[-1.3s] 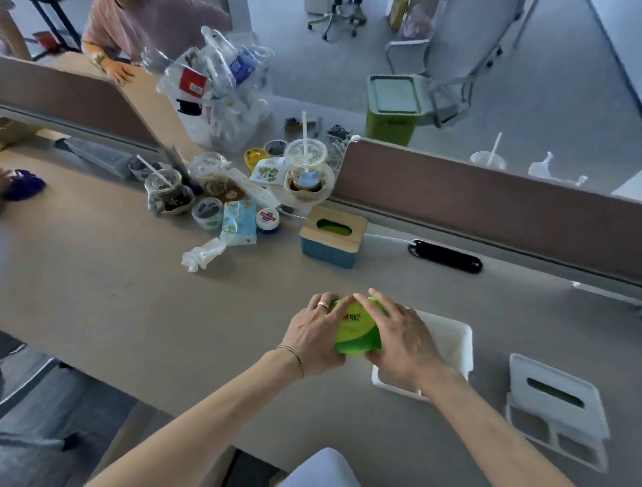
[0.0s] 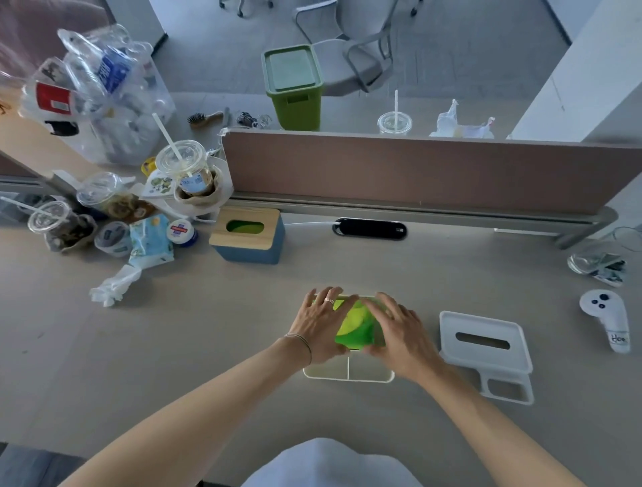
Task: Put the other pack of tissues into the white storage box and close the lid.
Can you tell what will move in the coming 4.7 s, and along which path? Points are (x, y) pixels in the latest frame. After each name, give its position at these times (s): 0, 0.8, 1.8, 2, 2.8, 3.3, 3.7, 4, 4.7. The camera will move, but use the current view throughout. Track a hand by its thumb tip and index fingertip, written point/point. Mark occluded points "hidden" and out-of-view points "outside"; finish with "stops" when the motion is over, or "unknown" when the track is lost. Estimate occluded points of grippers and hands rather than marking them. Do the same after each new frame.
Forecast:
green tissue pack: (354, 323) (348, 321) (348, 321) (348, 321) (348, 321) (348, 321) (348, 321) (348, 321) (346, 277)
white slotted box lid: (485, 354) (484, 355) (398, 335) (360, 335) (350, 337) (349, 335) (348, 337) (349, 336) (348, 292)
white storage box: (348, 353) (348, 353) (348, 353) (348, 353) (348, 353) (348, 353) (348, 353) (348, 353) (347, 304)
left hand: (351, 350)/(356, 292) (460, 361)/(470, 340) (380, 345)/(395, 318) (342, 345)/(354, 315) (327, 349)/(339, 321) (337, 329)/(332, 295) (336, 331)/(329, 301) (339, 330)/(331, 298) (330, 286)/(308, 270)
right hand: (363, 349)/(364, 300) (517, 375)/(511, 342) (425, 359)/(420, 327) (385, 357)/(380, 326) (375, 358)/(369, 331) (359, 330)/(369, 298) (359, 329)/(371, 298) (357, 328)/(369, 297) (367, 298)/(372, 280)

